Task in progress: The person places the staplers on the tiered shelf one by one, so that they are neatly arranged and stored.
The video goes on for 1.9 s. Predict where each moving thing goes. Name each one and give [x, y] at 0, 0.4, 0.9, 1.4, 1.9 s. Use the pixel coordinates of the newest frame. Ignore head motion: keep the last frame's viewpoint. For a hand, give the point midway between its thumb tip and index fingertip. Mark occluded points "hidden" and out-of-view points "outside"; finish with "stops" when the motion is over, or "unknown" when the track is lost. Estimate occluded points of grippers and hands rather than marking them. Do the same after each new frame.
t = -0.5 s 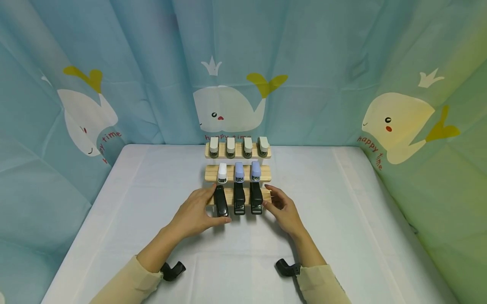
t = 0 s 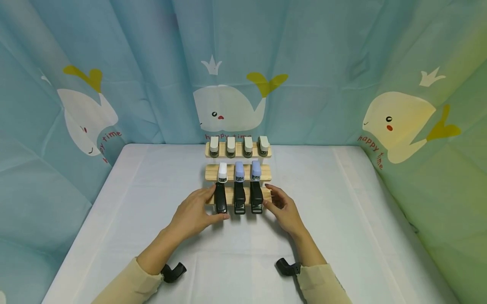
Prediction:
left hand: [231, 200] [229, 199] [228, 200] [217, 195] [211, 191]
right hand: [274, 194] [274, 194] [274, 194] [275, 192] [283, 188]

